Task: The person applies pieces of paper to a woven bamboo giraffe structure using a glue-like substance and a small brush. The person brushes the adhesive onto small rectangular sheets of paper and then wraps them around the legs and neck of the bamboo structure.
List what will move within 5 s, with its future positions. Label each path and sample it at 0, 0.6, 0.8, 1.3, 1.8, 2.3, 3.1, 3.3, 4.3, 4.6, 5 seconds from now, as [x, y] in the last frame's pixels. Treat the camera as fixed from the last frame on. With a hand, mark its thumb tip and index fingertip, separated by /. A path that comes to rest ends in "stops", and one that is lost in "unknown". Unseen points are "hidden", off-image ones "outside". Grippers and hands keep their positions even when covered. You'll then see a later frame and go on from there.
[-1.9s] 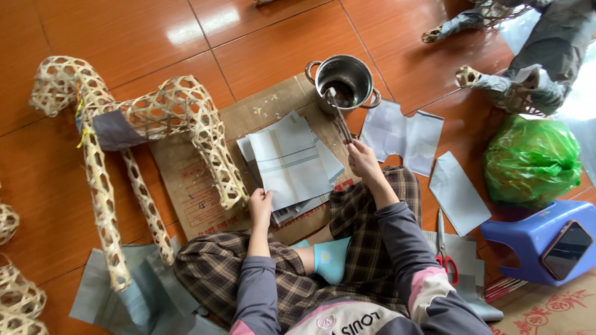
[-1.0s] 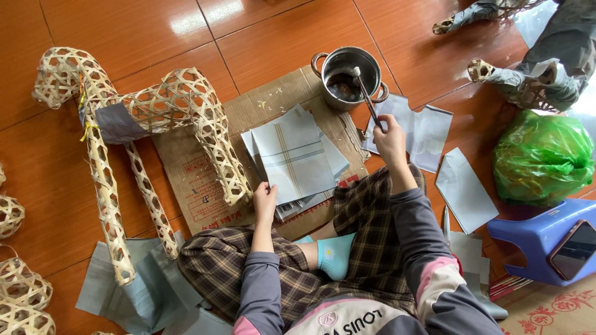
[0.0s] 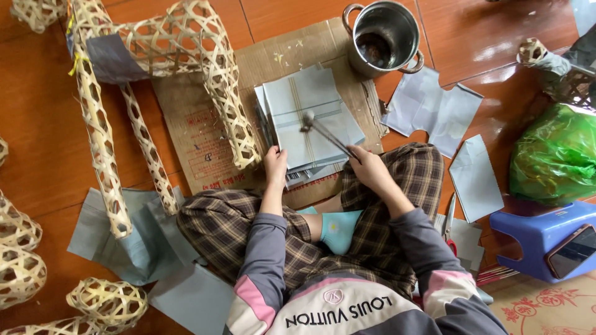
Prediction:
long stick glue brush: [329, 136] [318, 144] [306, 112] [336, 168] [320, 108] [325, 148] [297, 157] [331, 179] [312, 108] [299, 123] [308, 135]
grey-blue paper sheet with crossed stripes: [307, 116] [306, 117] [305, 117] [317, 126] [313, 125] [312, 126] [310, 125] [309, 124] [305, 119] stops
right hand: [352, 158]/[347, 147] [349, 184]/[341, 160] [332, 152]/[325, 128] [359, 201]/[359, 185] [331, 150]/[330, 131] [342, 181]/[342, 168] [322, 190]/[318, 178] [350, 204]/[347, 195] [325, 141]/[324, 122] [316, 150]/[310, 132] [329, 172]/[324, 153]

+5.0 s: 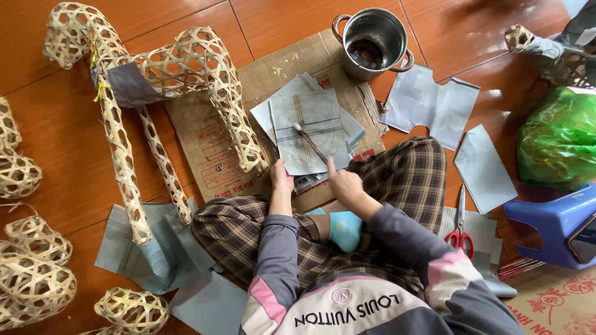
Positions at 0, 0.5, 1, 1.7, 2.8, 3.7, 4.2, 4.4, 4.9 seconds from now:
woven bamboo giraffe frame: [162, 74] [162, 74] [162, 74] [162, 74] [162, 74] [172, 62] [219, 71] stops
long stick glue brush: [312, 142] [301, 155] [341, 174] [342, 158] [398, 37] stops
grey-blue paper sheet with crossed stripes: [310, 131] [309, 130] [307, 133] [309, 133] [306, 121] [334, 176] [296, 137] [289, 129] [289, 124]
left hand: [286, 159]/[286, 158] [285, 158]/[287, 157] [285, 161]/[288, 159] [285, 160]/[286, 160] [292, 144]/[299, 143] [253, 122]/[259, 110] [258, 131]/[257, 131] [253, 118]/[254, 121] [258, 115]/[260, 118]
right hand: [337, 178]/[330, 160] [333, 184]/[323, 167] [369, 200]/[370, 195] [371, 185]/[371, 179] [344, 108]/[333, 92] [344, 152]/[346, 157] [274, 72]/[267, 53] [277, 65]/[271, 41] [279, 57]/[282, 36]

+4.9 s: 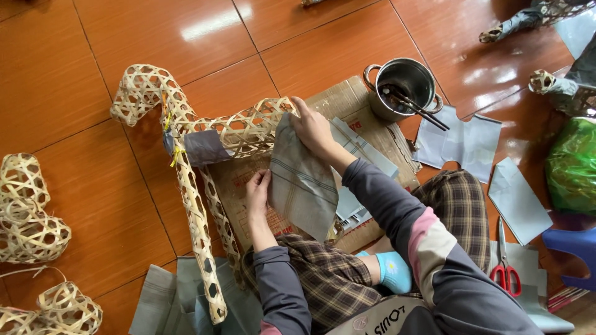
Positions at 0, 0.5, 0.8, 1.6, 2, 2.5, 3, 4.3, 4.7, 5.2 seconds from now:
woven bamboo giraffe frame: [237, 136] [235, 141] [243, 138] [228, 138] [227, 127] [221, 131] [210, 140] [200, 146] [199, 144] [190, 146]
long stick glue brush: [417, 109] [417, 109] [417, 109] [417, 109] [417, 109] [417, 109] [417, 109] [312, 174] [380, 86] [385, 91]
grey-blue paper sheet with crossed stripes: [302, 179] [292, 181] [296, 182] [281, 154] [295, 166] [293, 163] [282, 165] [264, 167] stops
left hand: [269, 170]/[272, 174] [273, 171]/[275, 174] [275, 169]/[266, 158] [286, 160]/[263, 150] [300, 151]/[290, 146] [294, 151]/[285, 147] [283, 152]/[277, 150] [265, 163]/[264, 157] [258, 166]/[271, 156] [239, 156]/[257, 149]
right hand: [289, 117]/[291, 99] [284, 162]/[295, 135] [291, 160]/[307, 129] [297, 179]/[303, 158] [320, 199]/[309, 192] [314, 196]/[293, 214] [383, 122]/[382, 121] [331, 198]/[324, 182] [392, 115]/[394, 97] [261, 150]/[270, 132]

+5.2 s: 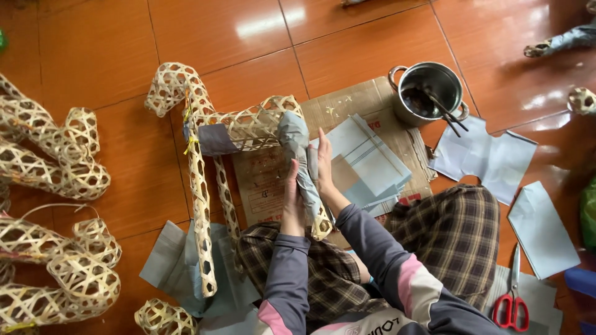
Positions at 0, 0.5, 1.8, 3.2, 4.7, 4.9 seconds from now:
woven bamboo giraffe frame: [242, 130] [242, 127] [214, 109] stops
long stick glue brush: [444, 109] [444, 109] [444, 109] [442, 112] [367, 129] [340, 146]
grey-blue paper sheet with crossed stripes: [302, 163] [304, 168] [273, 132] stops
grey-blue paper sheet with brown patch: [361, 163] [361, 163] [358, 154] [364, 149] [359, 143] [361, 143]
left hand: [296, 146]/[308, 143] [291, 156]/[300, 151] [345, 189]/[337, 192] [340, 179]/[338, 177] [343, 176]/[341, 173] [346, 173]/[347, 171]
right hand: [310, 145]/[321, 129] [287, 140]/[277, 123] [370, 190]/[367, 188] [443, 141]/[436, 132] [383, 164]/[377, 140] [360, 176]/[351, 154]

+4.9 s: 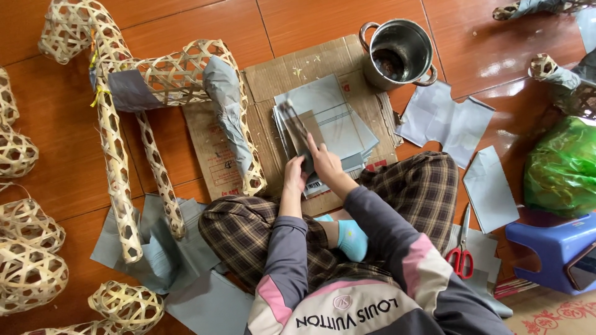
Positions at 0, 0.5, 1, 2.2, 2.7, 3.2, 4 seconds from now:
long stick glue brush: [298, 126] [321, 176] [362, 169] [399, 73] [333, 142] [279, 130] [335, 183]
grey-blue paper sheet with brown patch: [319, 123] [320, 125] [320, 128] [319, 131] [314, 127] [308, 124] [310, 132]
left hand: [306, 153]/[307, 151] [301, 157]/[305, 157] [302, 155]/[304, 155] [304, 160]/[299, 152] [303, 156]/[293, 148] [297, 159]/[299, 158] [297, 161]/[299, 161]
right hand: [319, 157]/[309, 134] [345, 213]/[337, 193] [379, 204]/[376, 180] [410, 89]/[408, 92] [358, 165]/[349, 147] [309, 157]/[297, 137] [362, 208]/[351, 191]

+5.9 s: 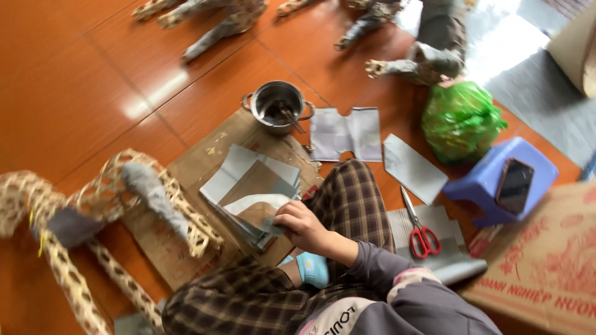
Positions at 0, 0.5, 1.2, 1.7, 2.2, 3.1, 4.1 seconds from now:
woven bamboo giraffe frame: [98, 200] [90, 166] [137, 138] [166, 161] [166, 161] [174, 172] [176, 169]
grey-blue paper sheet with brown patch: [256, 207] [239, 245] [261, 272] [244, 227] [209, 226] [199, 226] [212, 231]
left hand: [97, 319]/[111, 315] [18, 257]/[32, 241] [162, 203]/[157, 190] [230, 236]/[234, 226] [157, 231]/[166, 231] [157, 225]/[149, 221] [161, 207]/[149, 196]
right hand: [284, 223]/[272, 221] [260, 240]/[256, 238] [277, 249]/[273, 252] [183, 218]/[187, 215] [145, 212]/[156, 203] [148, 211]/[154, 204] [177, 222]/[169, 202]

